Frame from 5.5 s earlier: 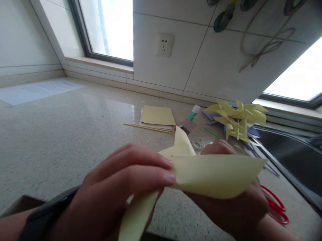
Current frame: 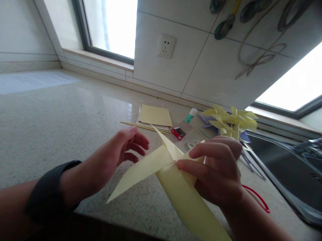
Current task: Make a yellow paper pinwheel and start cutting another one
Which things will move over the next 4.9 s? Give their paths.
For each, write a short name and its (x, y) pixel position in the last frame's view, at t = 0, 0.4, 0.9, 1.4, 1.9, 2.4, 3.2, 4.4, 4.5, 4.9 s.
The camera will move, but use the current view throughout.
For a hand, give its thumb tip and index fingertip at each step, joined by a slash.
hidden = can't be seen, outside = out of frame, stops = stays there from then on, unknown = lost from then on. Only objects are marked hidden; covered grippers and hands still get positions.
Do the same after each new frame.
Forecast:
yellow paper pinwheel: (171, 166) (162, 169) (159, 166) (156, 154) (158, 158) stops
left hand: (137, 130)/(150, 146) (158, 165)/(165, 166) (158, 168)/(160, 171) (156, 154)/(157, 156) (160, 161)/(156, 163) (161, 162)/(158, 163) (160, 165)/(158, 161) (158, 157)/(161, 155) (158, 157)/(160, 156) (158, 160)/(161, 157)
right hand: (178, 166)/(178, 164) (173, 170)/(170, 171) (169, 170)/(165, 169) (180, 143)/(183, 141) (157, 160)/(154, 157) (158, 162)/(156, 160) (157, 163)/(155, 158) stops

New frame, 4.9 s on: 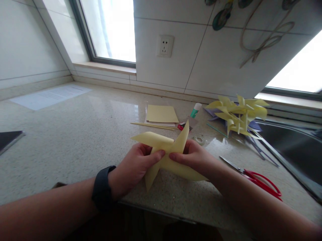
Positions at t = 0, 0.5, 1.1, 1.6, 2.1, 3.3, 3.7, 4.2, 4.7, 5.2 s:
yellow paper pinwheel: (168, 153) (168, 150) (210, 114) (222, 117) (218, 120) (213, 124) (212, 129) (211, 135) (212, 131) (212, 132)
thin yellow stick: (154, 127) (154, 127) (154, 127) (154, 127) (170, 128) (172, 132) (185, 138) stops
left hand: (168, 153)/(170, 150) (162, 144)/(166, 146) (161, 148)/(162, 148) (172, 130)/(172, 127) (171, 130)/(171, 132) (189, 132)/(187, 133) (201, 143)/(204, 142) (199, 144)/(206, 141) (197, 142)/(205, 141) (203, 139)/(208, 140)
right hand: (169, 157)/(163, 151) (171, 153)/(166, 148) (208, 115)/(207, 115) (221, 118)/(219, 121) (219, 121)/(215, 122) (212, 124)/(209, 125) (212, 132)/(210, 132) (210, 141)/(215, 141) (210, 138)/(209, 134) (211, 140)/(211, 137)

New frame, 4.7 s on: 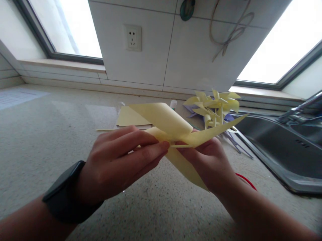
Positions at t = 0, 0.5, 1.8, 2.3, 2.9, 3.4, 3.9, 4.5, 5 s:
yellow paper pinwheel: (175, 135) (174, 137) (176, 139) (178, 142) (178, 144) stops
thin yellow stick: (143, 149) (141, 149) hidden (141, 150) (141, 151) (141, 154) (137, 150) (138, 154) (141, 151)
left hand: (159, 152)/(167, 149) (162, 149)/(168, 149) (164, 147)/(172, 152) (164, 151)/(168, 154) (164, 151)/(170, 154) (159, 154)/(170, 156) (159, 152)/(169, 155) (162, 155)/(170, 159) unknown
right hand: (173, 145)/(172, 139) (172, 148)/(174, 144) (174, 149)/(174, 141) (174, 155)/(178, 151) (176, 157)/(178, 143) (174, 152)/(174, 148) (172, 146)/(169, 147) (169, 149)/(171, 153) (170, 148)/(172, 154)

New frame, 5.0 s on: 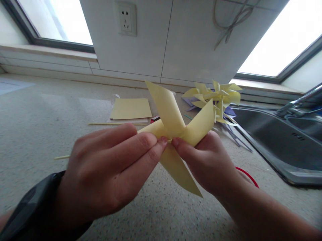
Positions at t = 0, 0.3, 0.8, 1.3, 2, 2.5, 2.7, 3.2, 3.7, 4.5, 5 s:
thin yellow stick: (127, 144) (128, 142) (131, 139) (125, 142) (123, 142) (124, 144) (123, 144) (119, 144) (120, 144) (117, 149) hidden
right hand: (168, 141)/(170, 148) (166, 140)/(164, 142) (168, 137)/(167, 141) (168, 138)/(164, 130) (166, 135)/(163, 132) (167, 137)/(163, 130) (167, 139)/(165, 135) (165, 138)/(161, 133) (167, 137)/(164, 136) (166, 141)/(162, 140) (166, 141)/(163, 138)

